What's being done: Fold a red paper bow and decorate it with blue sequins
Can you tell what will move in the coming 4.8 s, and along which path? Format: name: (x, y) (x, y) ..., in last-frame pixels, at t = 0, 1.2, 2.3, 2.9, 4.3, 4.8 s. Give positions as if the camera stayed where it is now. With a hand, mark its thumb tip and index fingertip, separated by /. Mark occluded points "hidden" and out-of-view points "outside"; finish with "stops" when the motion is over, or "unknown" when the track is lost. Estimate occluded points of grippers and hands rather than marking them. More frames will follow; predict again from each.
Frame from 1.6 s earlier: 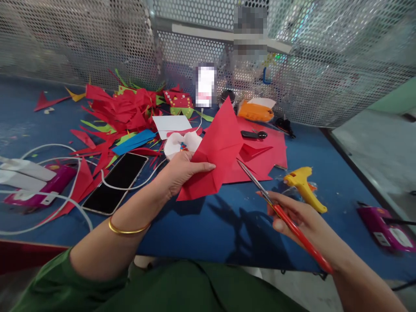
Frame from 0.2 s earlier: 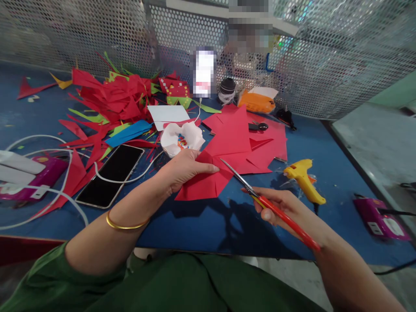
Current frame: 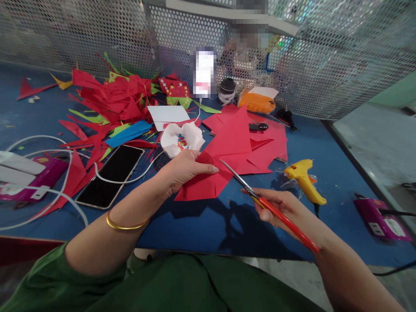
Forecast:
folded red paper bow piece: (218, 159) (219, 160) (220, 161) (211, 164) (209, 196) (206, 203)
scissors with red and yellow handles: (261, 200) (262, 204) (261, 206) (262, 207) (248, 170) (250, 171)
left hand: (224, 171)/(218, 165) (226, 167)/(220, 164) (224, 166)/(220, 166) (219, 161)/(217, 163) (218, 197)/(213, 196) (216, 202)/(211, 204)
right hand: (256, 211)/(239, 195) (249, 213)/(241, 194) (247, 213)/(242, 197) (251, 216)/(244, 198) (258, 193)/(255, 188) (228, 205)/(221, 201)

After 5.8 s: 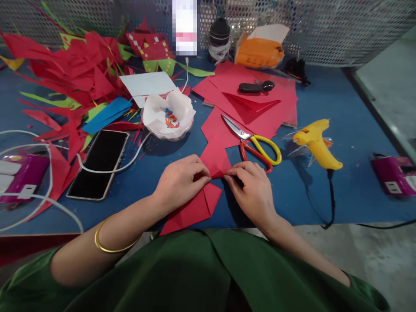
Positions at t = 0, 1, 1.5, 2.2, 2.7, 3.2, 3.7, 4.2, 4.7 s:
left hand: (208, 177)/(209, 180) (210, 176)/(207, 178) (210, 176)/(206, 178) (207, 171)/(205, 174) (217, 191)/(215, 177) (216, 197)/(214, 177) (215, 195)/(213, 179) stops
right hand: (227, 174)/(226, 175) (250, 167)/(245, 167) (228, 174)/(227, 174) (230, 173)/(229, 176) (230, 173)/(229, 176) (227, 191)/(222, 172) (220, 203)/(221, 177) stops

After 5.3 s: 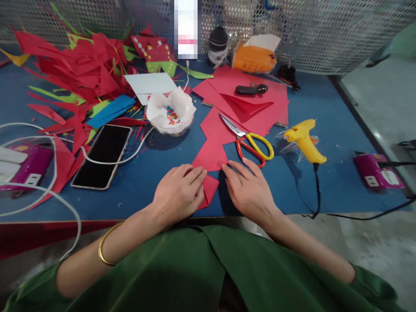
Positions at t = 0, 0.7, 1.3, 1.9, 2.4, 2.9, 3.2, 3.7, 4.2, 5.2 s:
folded red paper bow piece: (210, 170) (200, 167) (190, 154) (227, 170) (219, 167) (216, 165) (214, 164) (212, 163) (216, 166) (211, 162)
left hand: (203, 183)/(208, 172) (167, 154)/(168, 154) (222, 160)/(212, 159) (222, 173)/(216, 175) (199, 168)/(204, 165) (201, 168)/(206, 167) (199, 170)/(204, 169) (200, 168)/(207, 165) (204, 167)/(204, 167) (194, 162)/(196, 163)
right hand: (227, 181)/(221, 168) (237, 151)/(226, 146) (223, 174)/(216, 166) (232, 165)/(230, 152) (231, 172)/(233, 158) (219, 161)/(216, 165) (218, 164)/(218, 167) (218, 165)/(217, 167) (222, 161)/(217, 163) (214, 163)/(214, 166)

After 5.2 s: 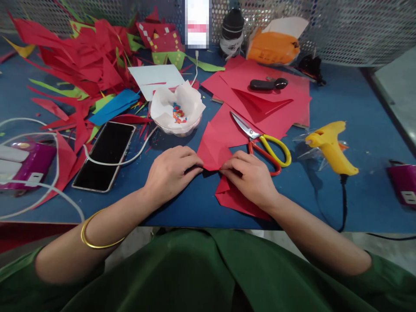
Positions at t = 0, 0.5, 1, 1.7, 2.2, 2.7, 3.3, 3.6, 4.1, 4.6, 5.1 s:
left hand: (201, 166)/(203, 167) (203, 164)/(200, 166) (203, 162)/(199, 167) (208, 176)/(215, 170) (209, 187)/(216, 169) (209, 188)/(209, 168) (211, 188)/(213, 169) (215, 192)/(218, 171) (212, 189)/(218, 171) (213, 184)/(215, 170) (208, 164)/(198, 159)
right hand: (223, 168)/(223, 171) (224, 166)/(224, 170) (226, 168)/(227, 172) (225, 168)/(227, 172) (226, 201)/(220, 169) (227, 197)/(220, 171) (224, 201)/(221, 171) (233, 197)/(221, 169) (227, 198)/(218, 172) (229, 195)/(218, 173) (232, 182)/(221, 171)

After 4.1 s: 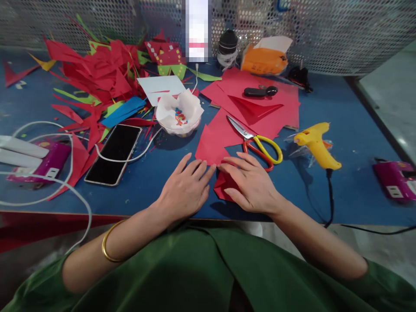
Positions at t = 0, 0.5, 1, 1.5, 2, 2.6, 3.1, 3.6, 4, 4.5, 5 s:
folded red paper bow piece: (217, 163) (217, 161) (219, 162) (228, 164) (234, 160) (234, 147) (243, 150) (262, 153) (254, 157) (250, 155) (236, 149)
yellow hot glue gun: (317, 144) (317, 144) (317, 144) (317, 144) (317, 144) (317, 144) (317, 144) (317, 144) (309, 140) (373, 135) (289, 148)
left hand: (210, 183)/(216, 167) (211, 179)/(212, 167) (207, 162)/(198, 157) (204, 160)/(200, 154) (212, 150)/(207, 123) (234, 128)/(226, 136) (239, 134)/(243, 136) (247, 141)/(248, 137) (238, 143)/(233, 150) (235, 141)/(234, 150) (225, 133)/(230, 134)
right hand: (223, 190)/(216, 168) (225, 187)/(215, 169) (227, 175)/(218, 167) (223, 150)/(223, 140) (229, 134)/(230, 132) (245, 124)/(245, 122) (256, 122)/(249, 118) (290, 123)/(273, 132) (304, 148)/(315, 144) (342, 142)/(338, 137) (266, 155)/(262, 148)

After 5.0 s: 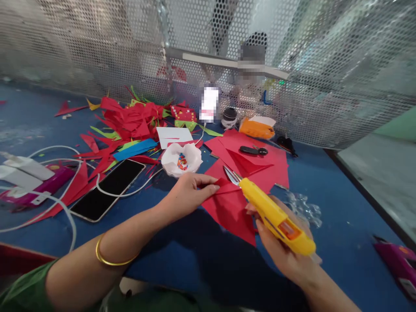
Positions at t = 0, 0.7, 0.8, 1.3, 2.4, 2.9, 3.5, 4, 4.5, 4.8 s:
folded red paper bow piece: (229, 204) (222, 205) (222, 205) (222, 206) (223, 205) (224, 205) (230, 206) (233, 207) (234, 210) (235, 218)
yellow hot glue gun: (276, 217) (259, 218) (259, 218) (258, 218) (258, 217) (258, 218) (286, 200) (309, 199) (307, 204) (316, 216)
left hand: (220, 187)/(225, 188) (220, 187)/(227, 190) (220, 188)/(225, 192) (221, 188)/(224, 187) (221, 188)/(225, 189) (221, 187)/(225, 188) (220, 187)/(224, 188) (226, 191)/(223, 194) (224, 195)/(227, 191) (223, 199)/(232, 198)
right hand: (256, 218)/(251, 210) (245, 223)/(249, 221) (244, 222)/(251, 222) (243, 222)/(252, 224) (244, 220)/(251, 225) (243, 221)/(253, 226) (278, 205)/(264, 211) (307, 208)/(310, 201) (303, 209)/(306, 196) (242, 194)/(237, 196)

